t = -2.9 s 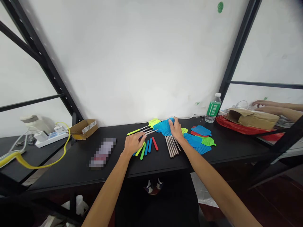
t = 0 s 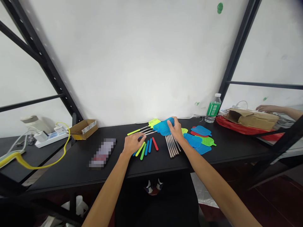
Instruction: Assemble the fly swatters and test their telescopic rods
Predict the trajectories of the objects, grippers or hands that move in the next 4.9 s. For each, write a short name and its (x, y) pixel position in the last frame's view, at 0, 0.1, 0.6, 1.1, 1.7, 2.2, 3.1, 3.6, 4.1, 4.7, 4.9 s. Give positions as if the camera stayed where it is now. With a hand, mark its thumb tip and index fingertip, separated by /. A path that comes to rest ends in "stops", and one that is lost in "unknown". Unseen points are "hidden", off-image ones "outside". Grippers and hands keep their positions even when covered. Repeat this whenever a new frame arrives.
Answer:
right hand: (169, 121)/(169, 121) (168, 121)/(169, 120) (168, 122)/(169, 120) (167, 122)/(167, 118) (167, 123)/(167, 118) (167, 123)/(167, 117) (165, 125)/(166, 118) (165, 126)/(166, 118) stops

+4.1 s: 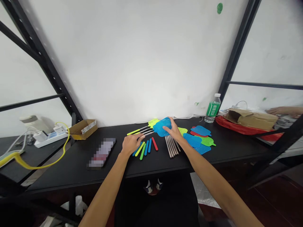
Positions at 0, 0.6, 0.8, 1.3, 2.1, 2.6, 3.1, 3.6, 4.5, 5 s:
left hand: (143, 136)/(143, 136) (144, 136)/(143, 136) (144, 137)/(143, 135) (143, 136)/(143, 135) (137, 135)/(138, 134) (138, 137)/(139, 136) (142, 141)/(141, 142) (141, 142)/(141, 144) (141, 138)/(141, 139) (141, 138)/(141, 139)
right hand: (164, 126)/(166, 118) (163, 127)/(166, 118) (163, 127)/(166, 118) (163, 127)/(165, 118) (170, 122)/(171, 118) (167, 126)/(165, 125) (163, 133)/(165, 134) (163, 133)/(165, 135) (161, 136)/(165, 137) (161, 136)/(166, 138)

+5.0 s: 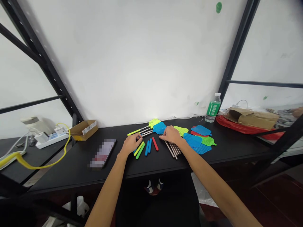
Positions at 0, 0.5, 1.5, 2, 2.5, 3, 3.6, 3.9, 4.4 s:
metal telescopic rod: (168, 147) (163, 137) (176, 132) (176, 132) (178, 131) (161, 124) (152, 130) stops
left hand: (141, 139)/(141, 139) (141, 138)/(141, 138) (138, 133)/(140, 133) (138, 133)/(141, 133) (138, 132)/(139, 132) (139, 134)/(140, 134) (143, 136)/(143, 133) stops
right hand: (161, 136)/(166, 138) (167, 124)/(168, 129) (174, 117)/(173, 118) (175, 118)/(174, 119) (180, 119)/(178, 121) (172, 117)/(170, 120) (163, 124)/(161, 125) (163, 124)/(160, 126) (161, 126)/(160, 126)

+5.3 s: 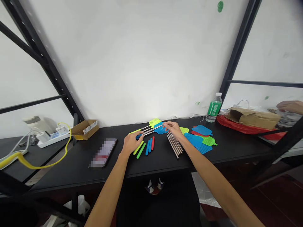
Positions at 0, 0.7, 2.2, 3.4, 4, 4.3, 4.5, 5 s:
right hand: (164, 124)/(163, 125) (162, 126)/(163, 130) (160, 130)/(160, 131) (159, 131)/(159, 133) (158, 133)/(159, 134) (158, 133)/(159, 134) (158, 132)/(158, 134) (187, 141)/(186, 126)

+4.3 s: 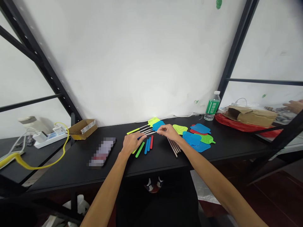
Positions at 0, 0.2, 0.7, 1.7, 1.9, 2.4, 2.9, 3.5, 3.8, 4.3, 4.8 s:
blue swatter head: (192, 137) (192, 137) (191, 138) (193, 136) (189, 126) (166, 123) (165, 126) stops
right hand: (157, 132)/(158, 133) (157, 131)/(157, 133) (186, 139)/(185, 125) (189, 135)/(189, 128) (185, 124)/(186, 120) (165, 119)/(169, 116) (164, 122)/(166, 119) (164, 122)/(167, 119) (164, 122)/(167, 119) stops

